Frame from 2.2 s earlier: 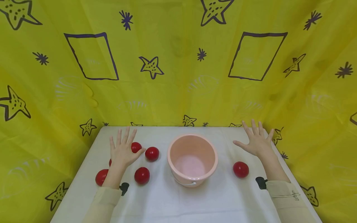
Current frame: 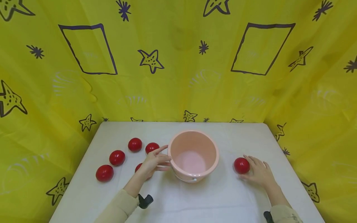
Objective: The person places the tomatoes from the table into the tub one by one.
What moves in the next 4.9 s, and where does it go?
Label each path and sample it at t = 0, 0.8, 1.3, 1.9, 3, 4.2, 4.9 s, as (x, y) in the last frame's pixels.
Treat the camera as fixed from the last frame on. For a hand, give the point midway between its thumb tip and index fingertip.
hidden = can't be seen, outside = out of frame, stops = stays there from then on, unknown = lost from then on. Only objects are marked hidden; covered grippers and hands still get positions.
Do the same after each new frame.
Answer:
red tomato: (242, 165) (240, 164) (235, 145) (204, 137) (181, 155) (184, 155) (186, 154)
right hand: (245, 167) (244, 165) (239, 146) (207, 139) (183, 157) (184, 153) (219, 134)

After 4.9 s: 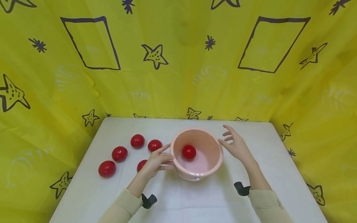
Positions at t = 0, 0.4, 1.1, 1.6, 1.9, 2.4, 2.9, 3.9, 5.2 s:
red tomato: (107, 169) (107, 169) (107, 169) (107, 169) (107, 169) (107, 169) (107, 169) (118, 149) (201, 150)
right hand: (223, 133) (224, 148) (223, 152) stops

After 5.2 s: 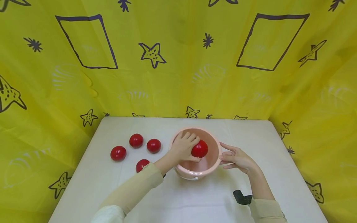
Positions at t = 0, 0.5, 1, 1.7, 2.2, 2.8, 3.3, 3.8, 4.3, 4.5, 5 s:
red tomato: (199, 149) (204, 156) (205, 158) (203, 160) (198, 163) stops
red tomato: (142, 166) (142, 166) (142, 166) (142, 166) (142, 166) (142, 166) (142, 166) (142, 166) (143, 166) (145, 162) (156, 142)
left hand: (203, 149) (208, 156) (207, 157) (208, 157) (200, 142) (161, 148) (146, 164) (145, 168) (146, 167) (148, 163) (160, 143)

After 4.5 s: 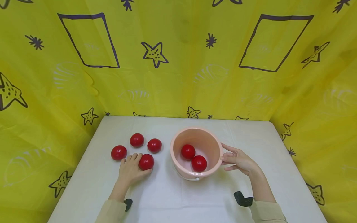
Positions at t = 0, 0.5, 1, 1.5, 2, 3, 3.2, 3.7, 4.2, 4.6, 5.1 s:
red tomato: (146, 162) (158, 142) (186, 140) (199, 153) (201, 152) (201, 148) stops
left hand: (148, 163) (162, 143) (189, 142) (202, 154) (203, 153) (206, 144) (198, 141) (155, 136) (126, 146) (120, 152) (121, 153)

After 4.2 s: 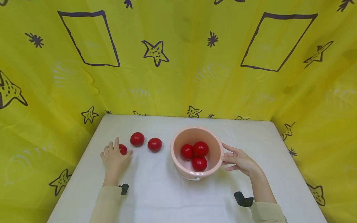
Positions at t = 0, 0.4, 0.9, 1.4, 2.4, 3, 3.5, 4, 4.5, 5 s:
red tomato: (122, 150) (122, 150) (120, 151) (119, 147) (175, 136) (197, 151) (202, 164) stops
left hand: (126, 145) (120, 151) (121, 152) (121, 148) (178, 136) (202, 153) (205, 164) (204, 167) (204, 167) (200, 155)

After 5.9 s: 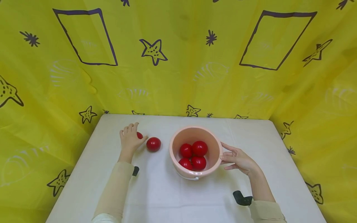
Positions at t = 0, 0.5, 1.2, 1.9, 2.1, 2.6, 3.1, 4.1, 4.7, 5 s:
red tomato: (139, 136) (139, 136) (135, 139) (148, 125) (160, 123) (188, 136) (201, 160) (198, 165) stops
left hand: (145, 130) (138, 140) (137, 141) (150, 126) (162, 124) (191, 137) (204, 160) (201, 167) (200, 149) (186, 126)

